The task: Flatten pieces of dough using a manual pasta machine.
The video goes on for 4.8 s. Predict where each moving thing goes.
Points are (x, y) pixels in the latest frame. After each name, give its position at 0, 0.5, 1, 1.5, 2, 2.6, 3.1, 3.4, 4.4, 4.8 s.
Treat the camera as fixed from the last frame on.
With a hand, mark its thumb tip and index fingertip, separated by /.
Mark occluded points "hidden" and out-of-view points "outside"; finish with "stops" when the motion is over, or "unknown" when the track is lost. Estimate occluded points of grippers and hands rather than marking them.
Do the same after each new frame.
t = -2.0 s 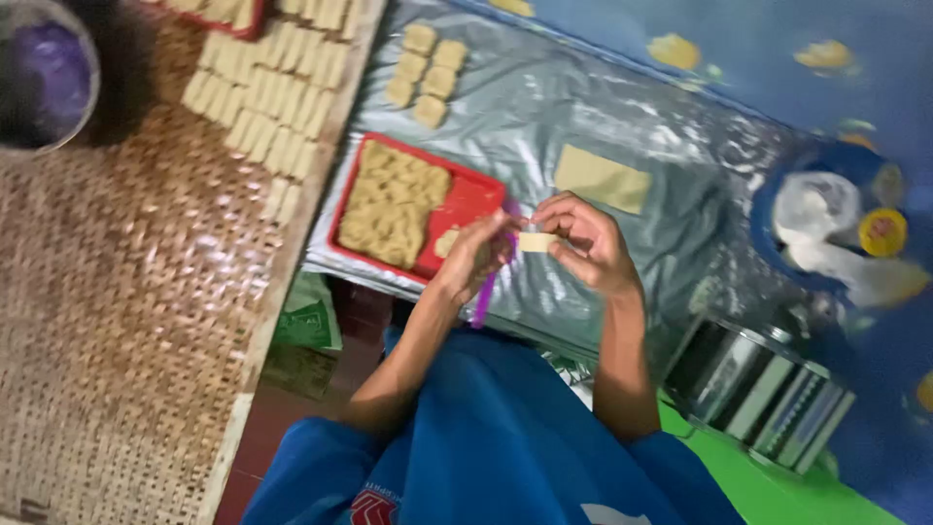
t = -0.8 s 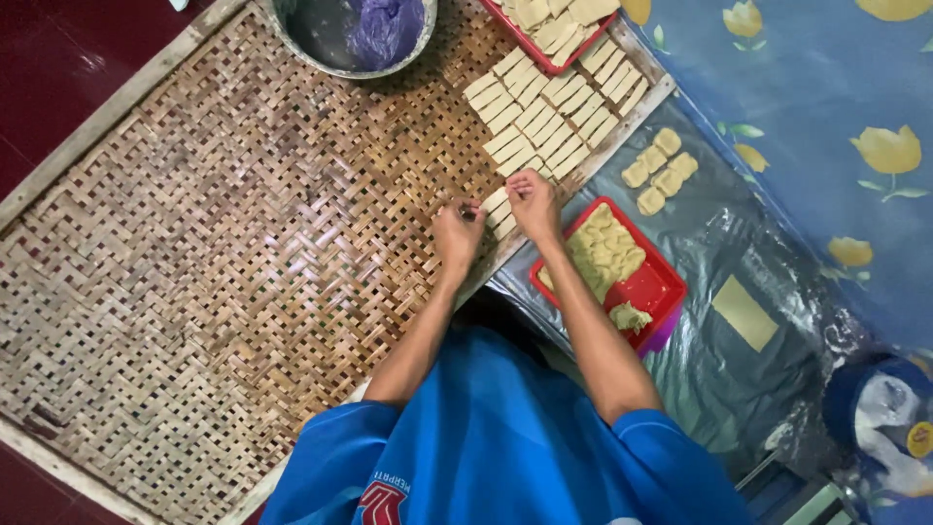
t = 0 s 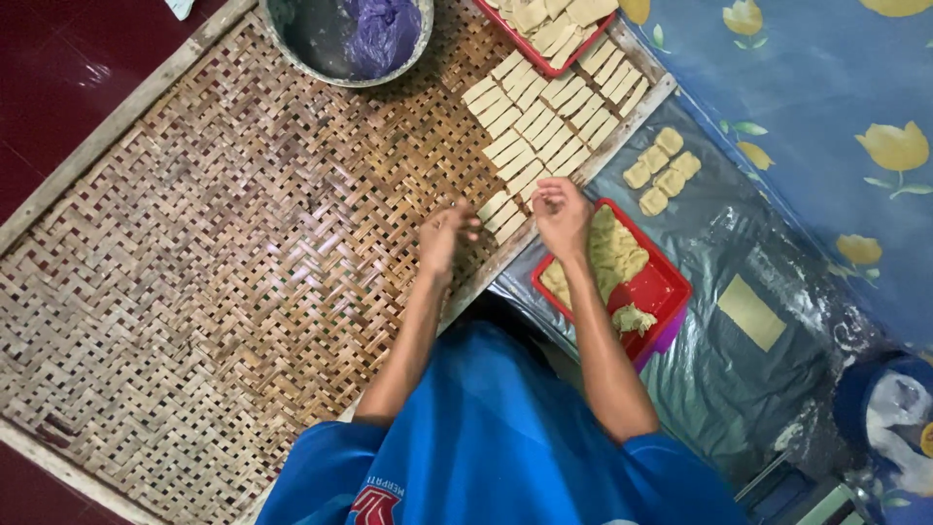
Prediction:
thin dough strip: hidden (487, 252) (504, 224) (499, 200) (491, 195) (495, 197) (486, 194) stops
left hand: (463, 199)/(472, 213) (453, 195)/(519, 212) (488, 221)/(496, 222) (494, 211)/(488, 198) (482, 207)/(475, 199) (473, 212)/(479, 205) (471, 216)/(473, 204) (477, 209)/(473, 199) (544, 263)/(550, 255) (666, 358)/(681, 349)
right hand: (538, 200)/(539, 186) (493, 239)/(490, 224) (523, 224)/(517, 212) (512, 197)/(519, 170) (507, 189)/(505, 168) (511, 192)/(513, 166) (503, 183)/(501, 171) (532, 194)/(533, 180) (604, 336)/(608, 328) (695, 372)/(705, 361)

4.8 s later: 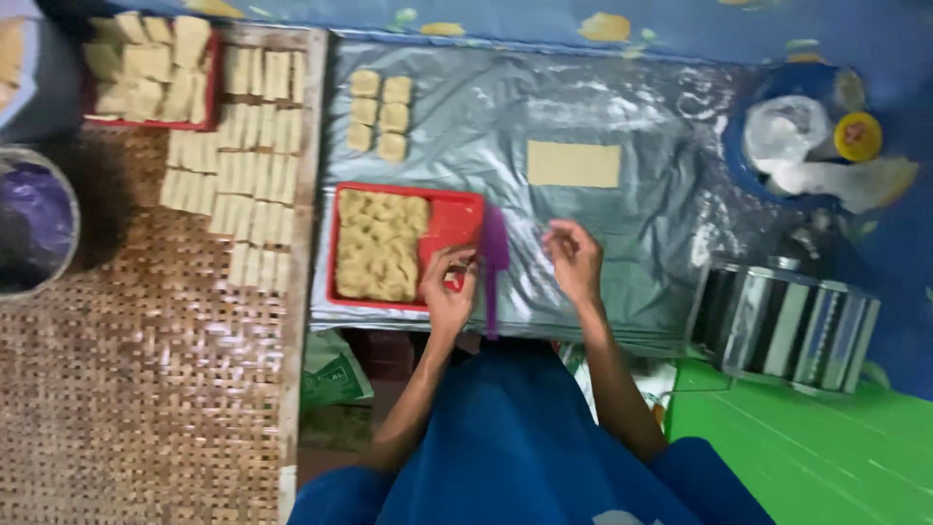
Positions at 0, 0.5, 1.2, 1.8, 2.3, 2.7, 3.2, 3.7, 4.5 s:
thin dough strip: hidden hidden hidden hidden hidden (422, 278) (281, 276) (240, 243) (231, 246)
left hand: (474, 268)/(475, 252) (587, 203)/(593, 193) (603, 146)/(599, 135) (618, 161)/(622, 155) (488, 200)/(493, 187) (399, 255)/(421, 260) (268, 300)/(258, 292) (232, 263)/(227, 262) (219, 263)/(218, 269)
right hand: (550, 242)/(550, 225) (601, 172)/(607, 157) (606, 150)/(615, 135) (611, 174)/(615, 163) (569, 222)/(566, 208) (430, 287)/(423, 277) (288, 270)/(282, 253) (242, 228)/(234, 222) (236, 220)/(229, 220)

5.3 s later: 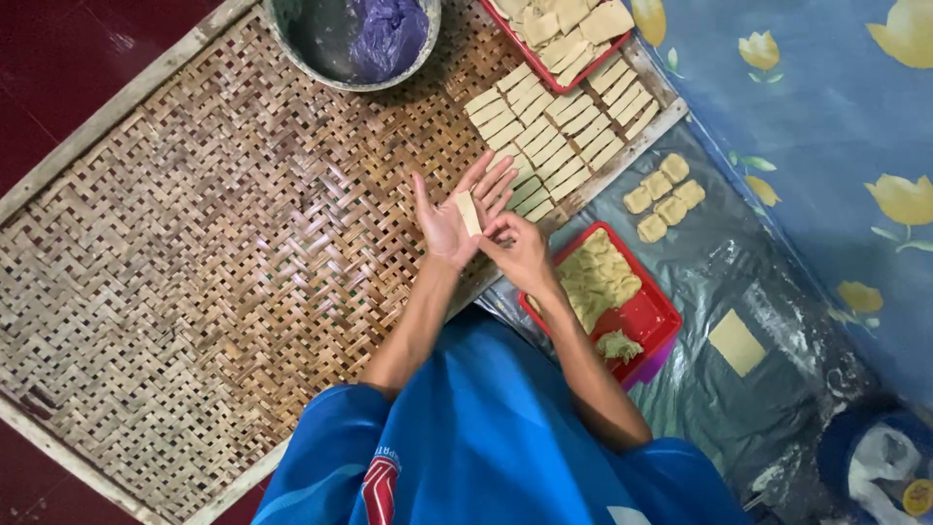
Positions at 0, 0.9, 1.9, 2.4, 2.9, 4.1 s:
thin dough strip: (468, 213) (472, 189) stops
left hand: (411, 173)/(492, 150) (460, 200)/(458, 199) (456, 209)/(453, 203) (444, 221)/(452, 213) (552, 305)/(563, 301) (756, 354)/(767, 344)
right hand: (478, 242)/(486, 235) (492, 185)/(488, 176) (561, 264)/(563, 256) (575, 320)/(580, 308) (649, 366)/(654, 357) (745, 358)/(759, 351)

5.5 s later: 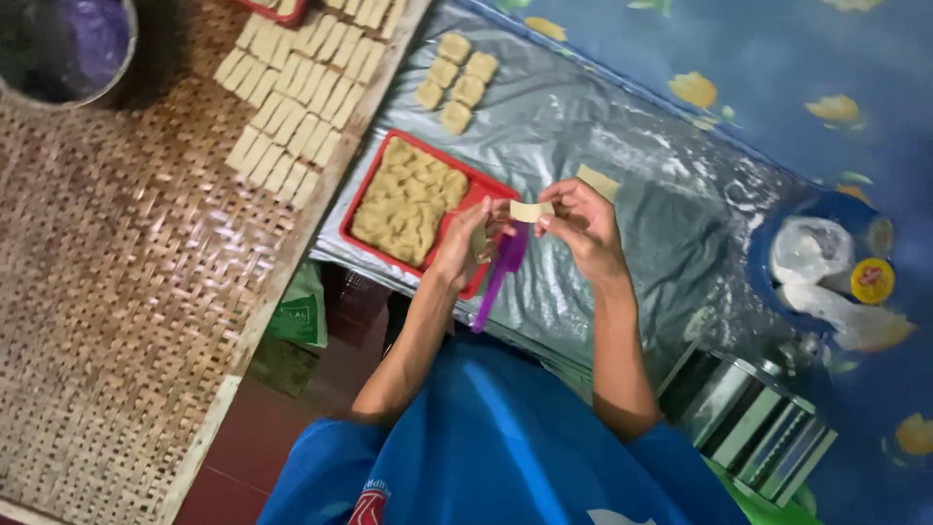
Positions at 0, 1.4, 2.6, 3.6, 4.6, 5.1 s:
thin dough strip: (531, 211) (279, 143) (270, 143) stops
thin dough strip: (478, 242) hidden (238, 191) (245, 150) (247, 137) (253, 135)
left hand: (487, 197)/(509, 201) (265, 163)/(266, 161) (162, 166)/(191, 137) (220, 162)/(210, 154) (208, 145)/(213, 141) (220, 149)/(220, 144)
right hand: (540, 218)/(543, 197) (287, 134)/(278, 127) (260, 186)/(258, 179) (244, 140)/(237, 130) (253, 121)/(248, 116) (259, 118)/(250, 114)

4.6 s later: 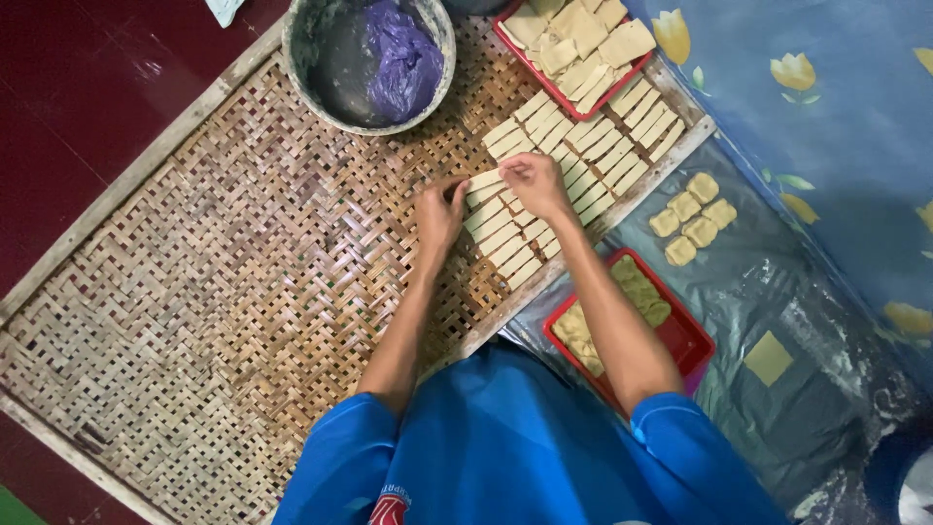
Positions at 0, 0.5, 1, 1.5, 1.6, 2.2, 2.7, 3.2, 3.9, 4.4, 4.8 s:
thin dough strip: hidden hidden hidden hidden hidden hidden hidden hidden (798, 374) (707, 383) (631, 365)
left hand: (465, 183)/(468, 179) (463, 184)/(462, 178) (463, 195)/(461, 194) (475, 194)/(473, 191) (477, 196)/(473, 192) (651, 336)/(672, 327) (761, 382)/(770, 382) (773, 360)/(784, 351) (799, 376)/(803, 368) (703, 364)/(705, 368) (597, 344)/(601, 344)
right hand: (508, 174)/(504, 167) (506, 169)/(501, 163) (573, 239)/(576, 230) (630, 325)/(633, 315) (634, 342)/(640, 331) (743, 413)/(749, 403) (773, 371)/(776, 363) (773, 365)/(783, 361) (795, 404)/(797, 398) (771, 424)/(770, 415) (656, 385)/(654, 367)

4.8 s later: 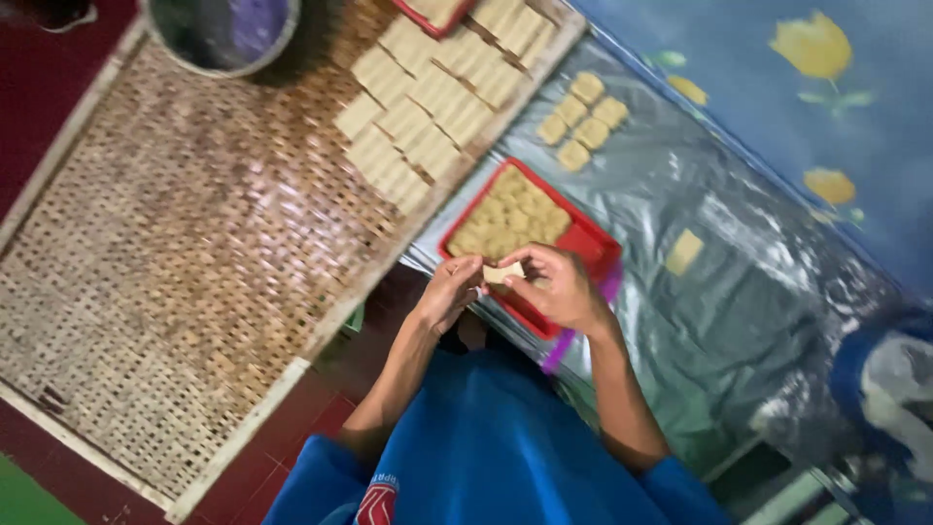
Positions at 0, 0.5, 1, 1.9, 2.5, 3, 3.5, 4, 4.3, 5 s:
thin dough strip: (503, 273) (369, 163) (363, 110) (356, 107) (329, 94) stops
thin dough strip: hidden hidden hidden hidden (305, 154) (331, 132) (341, 93) (361, 90) (348, 85) (351, 94)
left hand: (479, 261)/(490, 263) (357, 178)/(356, 176) (342, 126)/(344, 125) (350, 131)/(350, 130) (254, 118)/(319, 94) (316, 122)/(354, 128) (333, 105)/(323, 90) (348, 103)/(342, 100) (346, 107)/(340, 99) (339, 113)/(333, 101)
right hand: (506, 281)/(502, 262) (382, 163)/(378, 136) (385, 104)/(379, 99) (373, 91)/(363, 83) (321, 102)/(308, 94) (342, 124)/(328, 118) (355, 84)/(349, 74) (375, 85)/(374, 72) (359, 73)/(355, 65) (375, 80)/(371, 75)

